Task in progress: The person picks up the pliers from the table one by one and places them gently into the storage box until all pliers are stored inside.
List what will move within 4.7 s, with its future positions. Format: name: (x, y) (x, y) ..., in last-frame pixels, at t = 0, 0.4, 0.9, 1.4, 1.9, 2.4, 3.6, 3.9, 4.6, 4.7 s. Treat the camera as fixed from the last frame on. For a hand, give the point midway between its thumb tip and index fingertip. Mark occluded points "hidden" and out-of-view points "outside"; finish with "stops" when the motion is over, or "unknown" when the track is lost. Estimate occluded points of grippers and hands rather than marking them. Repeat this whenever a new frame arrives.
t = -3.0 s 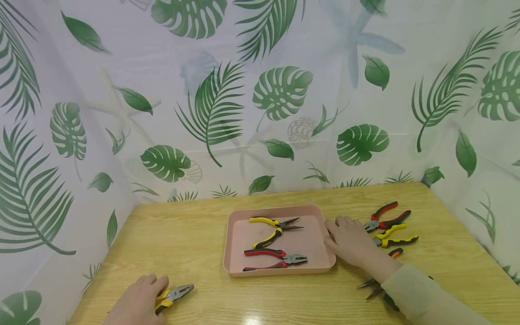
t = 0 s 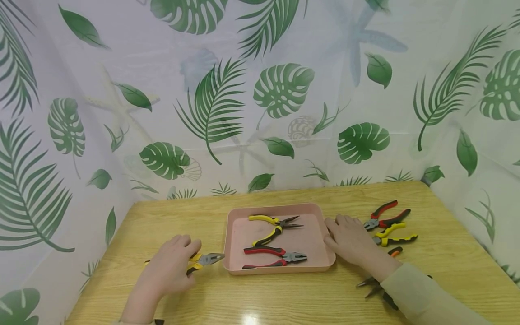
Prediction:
yellow and black combination pliers: (194, 263) (201, 258) (212, 254) (222, 250) (230, 246) (239, 243) (261, 235) (266, 235) (274, 232) (274, 233)
left hand: (206, 256) (212, 253) (222, 248) (236, 243) (243, 241) (248, 238) (269, 227) (274, 227) (281, 228) (282, 228)

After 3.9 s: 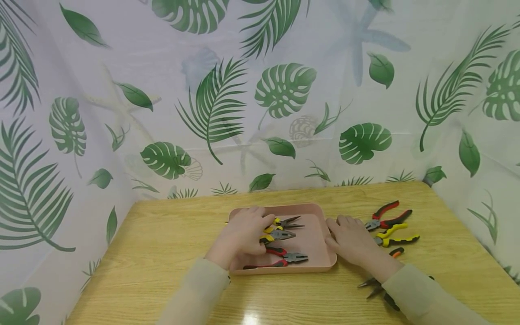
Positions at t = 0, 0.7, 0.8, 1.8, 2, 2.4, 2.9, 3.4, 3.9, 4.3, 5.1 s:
yellow and black combination pliers: (267, 235) (275, 232) (275, 233) (280, 238) stops
left hand: (275, 227) (282, 228) (283, 228) (289, 231) (290, 226) (293, 222) (286, 220) (279, 215) (270, 214) (267, 213) (248, 215)

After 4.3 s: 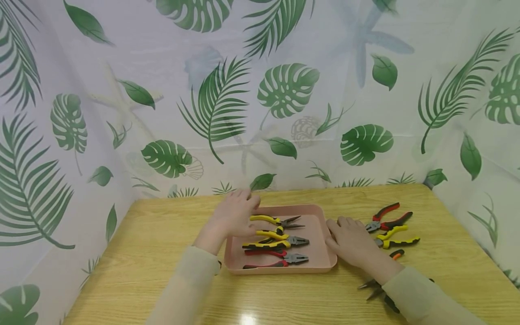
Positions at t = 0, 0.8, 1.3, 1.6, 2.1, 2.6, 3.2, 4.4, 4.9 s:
left hand: (268, 213) (249, 215) (242, 218) (240, 221) (239, 229) stops

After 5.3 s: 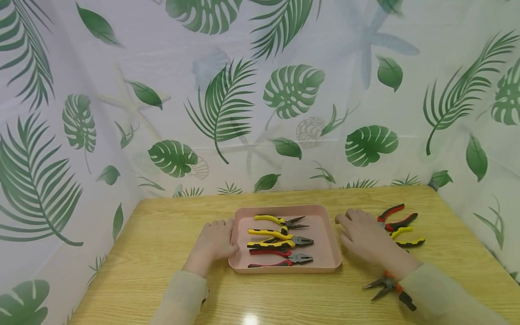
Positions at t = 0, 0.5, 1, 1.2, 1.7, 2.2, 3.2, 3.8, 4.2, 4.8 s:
red and black combination pliers: (392, 222) (392, 222) (392, 222) (392, 222) (392, 222) (392, 222) (386, 219) (385, 219) stops
right hand: (340, 222) (347, 221) (359, 219) (363, 219) (371, 218) (377, 217) (383, 214) (380, 216) (379, 218) (378, 219)

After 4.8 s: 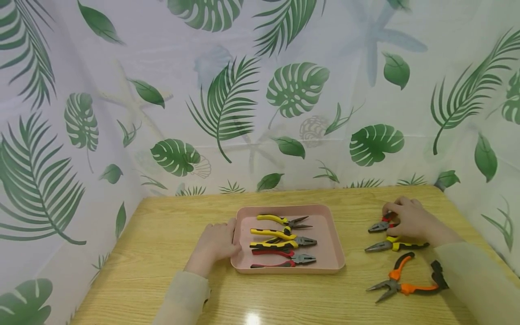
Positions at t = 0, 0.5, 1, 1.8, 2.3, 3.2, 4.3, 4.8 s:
red and black combination pliers: (390, 221) (389, 221) (389, 221) (395, 219) (390, 216) (375, 211) (362, 213) (351, 214)
right hand: (382, 220) (383, 218) (384, 219) (387, 213) (384, 210) (371, 206) (362, 209) (353, 210)

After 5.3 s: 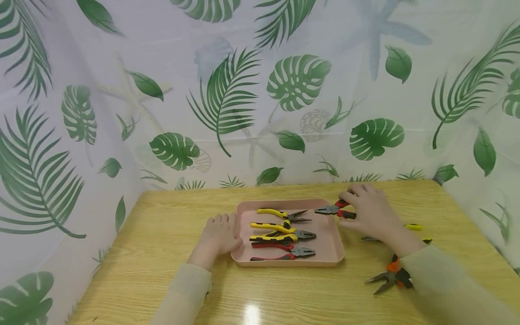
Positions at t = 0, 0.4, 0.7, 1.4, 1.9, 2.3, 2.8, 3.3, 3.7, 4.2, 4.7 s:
red and black combination pliers: (342, 209) (327, 206) (322, 205) (312, 208) (304, 209) (300, 211) (293, 214) (289, 216) (287, 217) (289, 215) (291, 216)
right hand: (341, 205) (328, 203) (322, 202) (315, 205) (307, 205) (304, 207) (297, 209) (292, 211) (291, 211) (294, 209) (296, 212)

